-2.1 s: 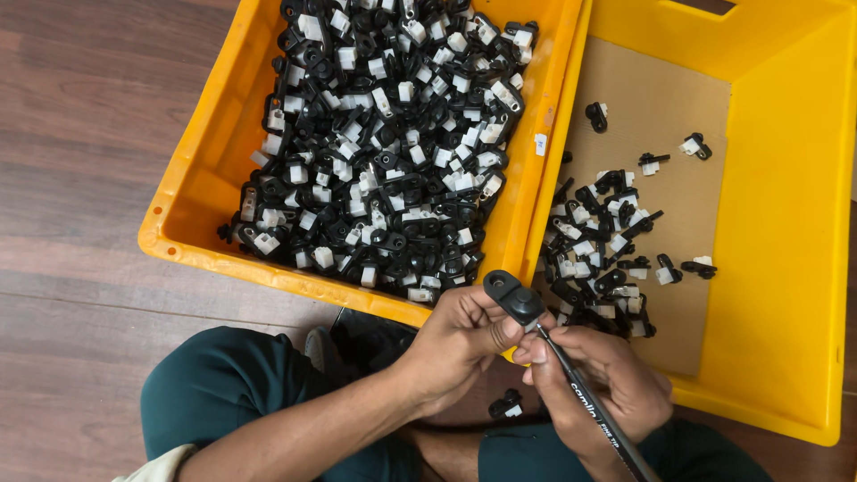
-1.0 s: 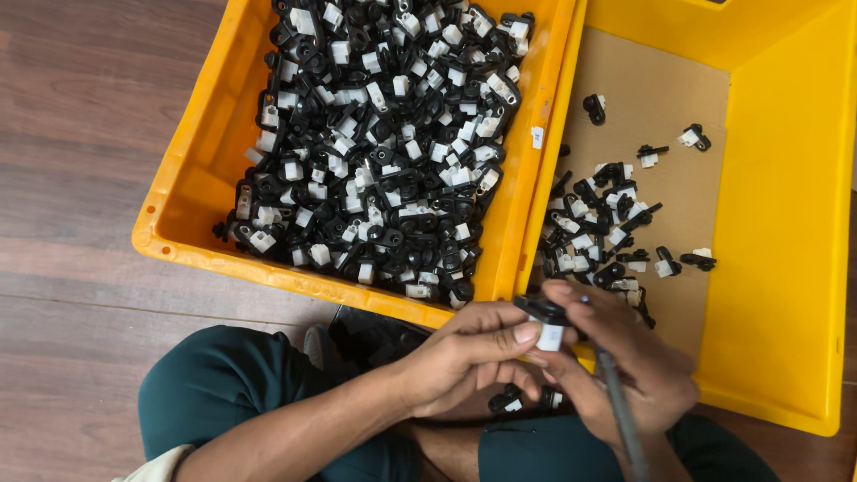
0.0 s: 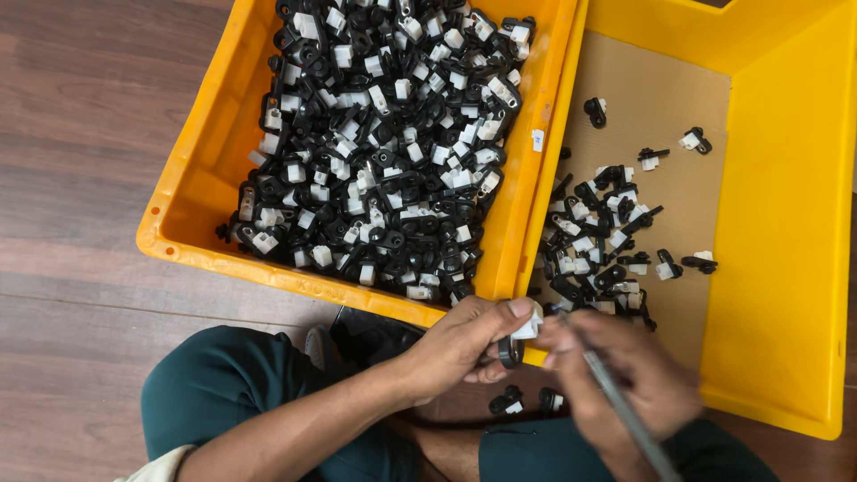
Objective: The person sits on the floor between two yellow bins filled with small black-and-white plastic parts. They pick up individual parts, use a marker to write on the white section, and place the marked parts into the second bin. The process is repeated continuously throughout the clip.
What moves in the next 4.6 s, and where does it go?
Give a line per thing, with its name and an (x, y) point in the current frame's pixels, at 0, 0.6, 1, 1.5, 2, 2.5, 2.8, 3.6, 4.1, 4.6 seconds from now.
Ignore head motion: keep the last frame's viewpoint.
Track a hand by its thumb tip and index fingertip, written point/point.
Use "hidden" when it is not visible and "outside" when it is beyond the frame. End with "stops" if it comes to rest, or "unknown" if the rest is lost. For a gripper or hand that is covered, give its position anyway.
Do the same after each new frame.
black marker with blue cap: (619, 402) (752, 400) (720, 391) (674, 388) (636, 388) (633, 383) (636, 380) (516, 369) (572, 255) (519, 313)
handful of black-and-white plastic parts: hidden hidden hidden hidden hidden (418, 202) (406, 177) (431, 190) (462, 203) (442, 219)
left hand: (519, 300)/(514, 359) (526, 274)/(517, 249) (410, 262)/(436, 187) (397, 239)/(441, 191) (395, 227)/(442, 195) (407, 232)/(435, 186) (411, 207)/(428, 160) (442, 220)/(429, 165) (447, 232)/(453, 162) (399, 180)/(446, 173)
right hand: (576, 328)/(587, 307) (716, 330)/(740, 324) (678, 314)/(702, 307) (634, 313)/(647, 305) (593, 311)/(609, 298) (587, 302)/(601, 289) (590, 300)/(603, 287) (460, 280)/(480, 248) (522, 170)/(521, 165) (488, 214)/(505, 194)

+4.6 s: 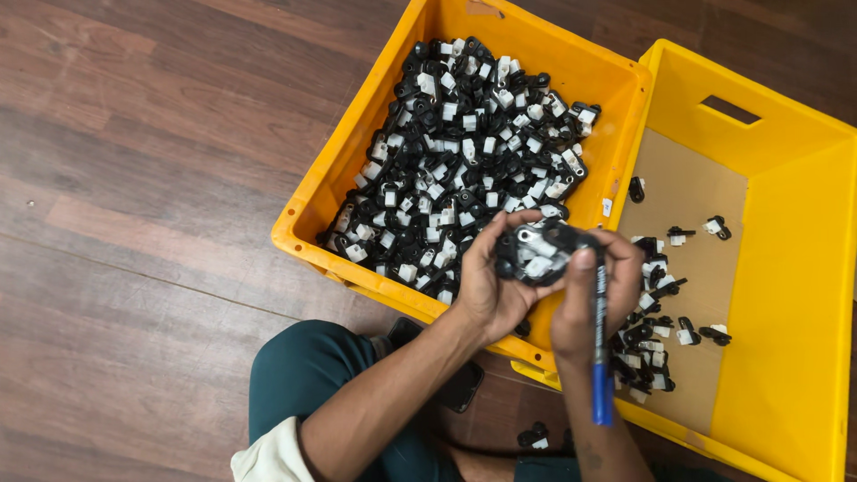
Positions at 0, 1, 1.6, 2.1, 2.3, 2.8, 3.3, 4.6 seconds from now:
black marker with blue cap: (601, 337) (530, 374) (642, 388) (630, 420) (686, 420) (670, 409) (676, 418) (640, 429)
handful of black-and-white plastic parts: (536, 252) (553, 265) (531, 273) (552, 306) (551, 311) (548, 315) (564, 370) (563, 370)
black-and-white plastic part: hidden (498, 291) (599, 289) (570, 346) (628, 327) (624, 312) (610, 341) (590, 330)
left hand: (502, 214)/(539, 215) (505, 231)/(547, 238) (533, 238)/(536, 239) (544, 270)/(566, 282) (559, 282)/(565, 273) (554, 283)/(565, 288) (588, 347)/(597, 354) (589, 353)/(596, 362)
right hand: (587, 253)/(593, 239) (496, 309)/(516, 280) (617, 315)/(626, 291) (589, 365)/(599, 336) (640, 350)/(649, 323) (636, 329)/(645, 312) (628, 357)/(641, 339) (600, 373)/(621, 365)

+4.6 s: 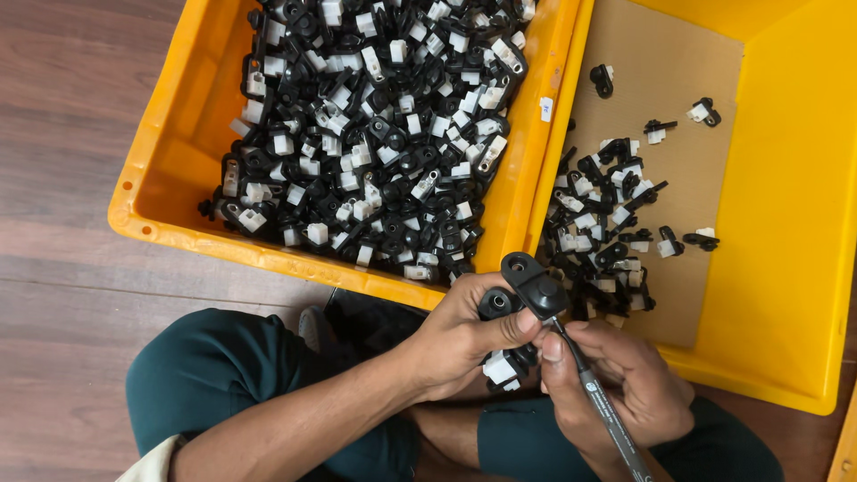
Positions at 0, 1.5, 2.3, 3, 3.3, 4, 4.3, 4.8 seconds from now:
black marker with blue cap: (600, 402) (631, 388) (614, 388) (700, 373) (556, 398) (642, 389) (672, 417) (604, 404)
handful of black-and-white plastic parts: (505, 341) (516, 366) (510, 356) (517, 349) (497, 327) (520, 345) (520, 341) (500, 338)
black-and-white plastic part: (536, 288) (546, 320) (537, 302) (652, 262) hidden hidden hidden hidden
black-and-white plastic part: hidden hidden hidden hidden hidden (562, 300) (538, 289) (530, 290)
left hand: (534, 318)/(546, 325) (537, 294)/(553, 340) (535, 280)/(550, 324) (512, 268)/(549, 324) (515, 272)/(537, 301) (549, 326)/(558, 334) (538, 314)/(550, 314) (534, 313)/(545, 318)
right hand: (552, 336)/(578, 324) (574, 304)/(557, 277) (557, 325)/(580, 298) (606, 296)/(639, 266) (500, 345)/(531, 316) (574, 322)/(599, 292) (612, 327)/(622, 295) (555, 345)/(582, 317)

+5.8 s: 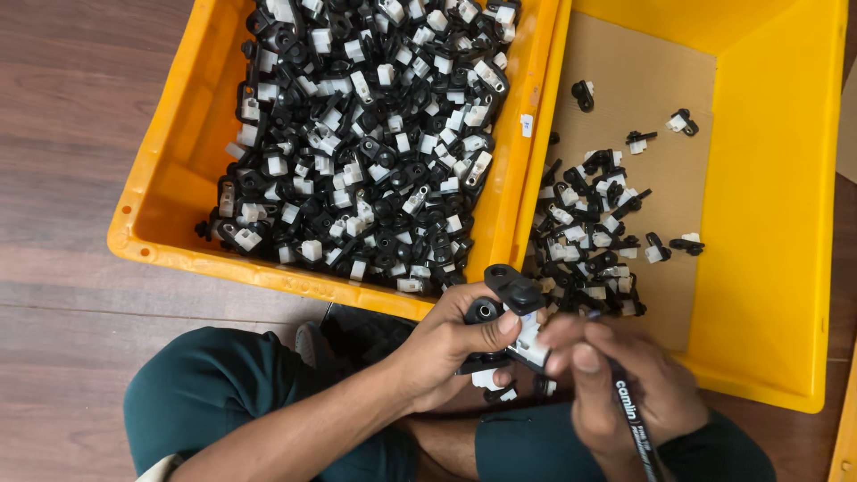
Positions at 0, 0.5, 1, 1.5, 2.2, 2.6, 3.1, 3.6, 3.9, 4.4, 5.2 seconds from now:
black marker with blue cap: (629, 412) (629, 396) (623, 414) (603, 404) (672, 378) (565, 391) (622, 387) (618, 414) (582, 400) (587, 400) (610, 396)
handful of black-and-white plastic parts: (501, 345) (495, 361) (494, 370) (480, 363) (488, 345) (482, 332) (494, 346) (492, 338) (485, 341) (487, 342) (495, 361)
black-and-white plastic part: (516, 293) (555, 324) (518, 327) (519, 332) (612, 254) hidden hidden hidden hidden hidden hidden
black-and-white plastic part: hidden hidden hidden hidden hidden (518, 308) (546, 303) (507, 284) (512, 291) (514, 291) (538, 313)
left hand: (514, 316)/(532, 321) (497, 285)/(528, 338) (520, 298)/(534, 339) (522, 302)/(532, 341) (503, 273)/(536, 317) (509, 296)/(516, 257) (526, 316)/(545, 326) (509, 307)/(524, 304) (513, 314)/(524, 317) (514, 314)/(524, 321) (520, 316)/(534, 342)
right hand: (568, 353)/(591, 319) (549, 366)/(590, 311) (573, 331)/(578, 307) (546, 348)/(562, 324) (606, 294)/(645, 268) (503, 337)/(520, 303) (558, 333)/(579, 294) (575, 331)/(582, 302) (535, 340)/(548, 319) (535, 336)/(550, 319) (532, 349)/(571, 303)

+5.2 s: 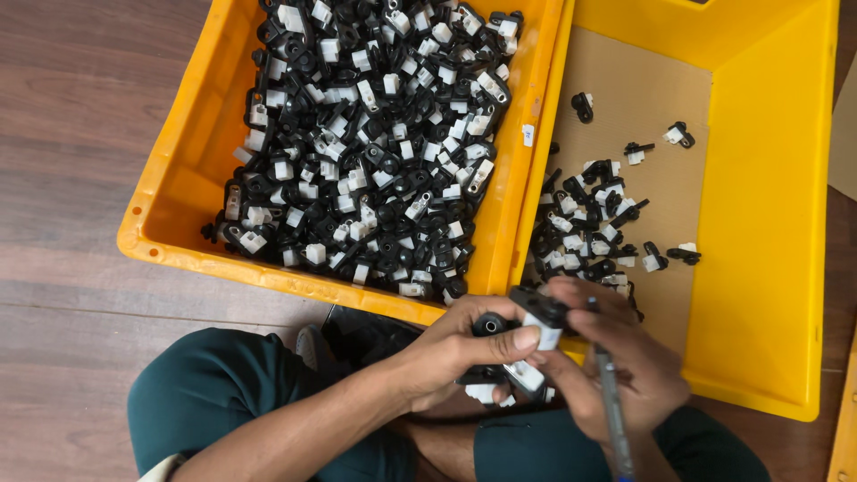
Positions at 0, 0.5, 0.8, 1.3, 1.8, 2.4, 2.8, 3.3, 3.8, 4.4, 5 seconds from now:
black marker with blue cap: (611, 399) (597, 393) (572, 396) (600, 397) (678, 380) (622, 391) (609, 389) (622, 414) (585, 406) (588, 406) (603, 405)
handful of black-and-white plastic parts: (498, 364) (496, 369) (488, 358) (493, 358) (494, 350) (455, 316) (482, 348) (483, 344) (484, 346) (485, 350) (487, 365)
black-and-white plastic part: (541, 317) (532, 310) (517, 293) (523, 300) (608, 273) hidden hidden hidden hidden hidden hidden
black-and-white plastic part: hidden hidden hidden hidden hidden (515, 304) (534, 302) (507, 291) (514, 296) (517, 300) (534, 318)
left hand: (523, 320)/(536, 346) (520, 301)/(523, 355) (509, 287)/(514, 340) (514, 293)/(512, 347) (495, 270)/(519, 326) (477, 264)/(487, 282) (529, 326)/(537, 333) (508, 312)/(524, 312) (512, 317)/(526, 319) (518, 324)/(530, 333) (525, 328)/(544, 343)
right hand: (535, 352)/(574, 307) (562, 329)/(564, 295) (534, 331)/(556, 304) (561, 328)/(585, 304) (630, 274)/(647, 261) (542, 315)/(543, 297) (548, 323)/(558, 301) (587, 347)/(595, 312) (533, 346)/(554, 329) (533, 348)/(549, 329) (534, 354)/(573, 310)

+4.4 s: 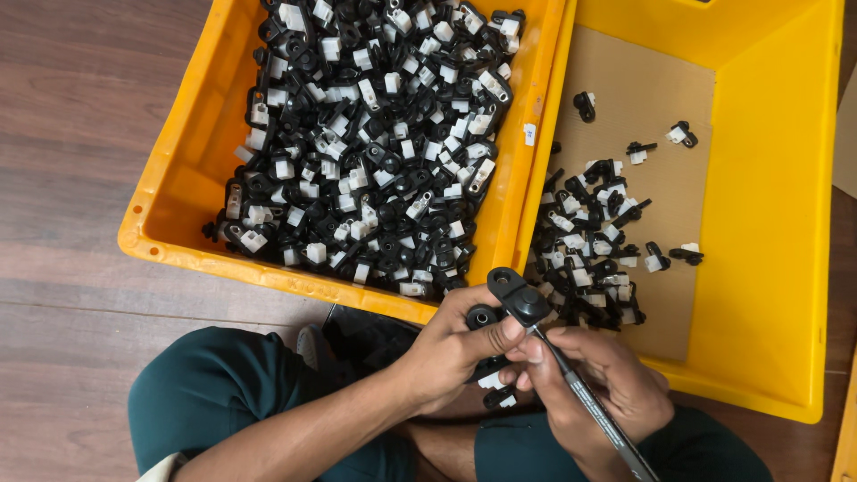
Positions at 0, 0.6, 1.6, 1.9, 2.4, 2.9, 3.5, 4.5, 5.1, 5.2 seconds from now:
black marker with blue cap: (591, 404) (605, 402) (577, 399) (641, 403) (673, 391) (594, 395) (619, 408) (593, 404) (602, 398) (610, 392)
handful of black-and-white plastic parts: (487, 348) (490, 363) (485, 363) (488, 373) (485, 358) (483, 359) (484, 345) (481, 341) (488, 358) (492, 361)
black-and-white plastic part: (520, 299) (536, 316) (510, 319) (515, 324) (624, 255) hidden hidden hidden hidden hidden
black-and-white plastic part: hidden hidden hidden hidden (520, 328) (531, 323) (514, 294) (511, 296) (534, 316) (544, 320)
left hand: (520, 322)/(532, 331) (527, 326)/(546, 341) (508, 288)/(521, 345) (511, 290)/(520, 345) (495, 275)/(547, 276) (519, 305)/(530, 279) (520, 321)/(526, 325) (523, 322)/(531, 343) (528, 333)/(541, 343) (528, 331)/(546, 349)
right hand: (535, 347)/(552, 327) (536, 352)/(575, 308) (532, 343)/(548, 320) (590, 333)/(602, 305) (618, 298)/(661, 274) (532, 340)/(544, 308) (569, 326)/(575, 295) (531, 345)/(543, 322) (537, 350)/(572, 309) (542, 348)/(576, 300)

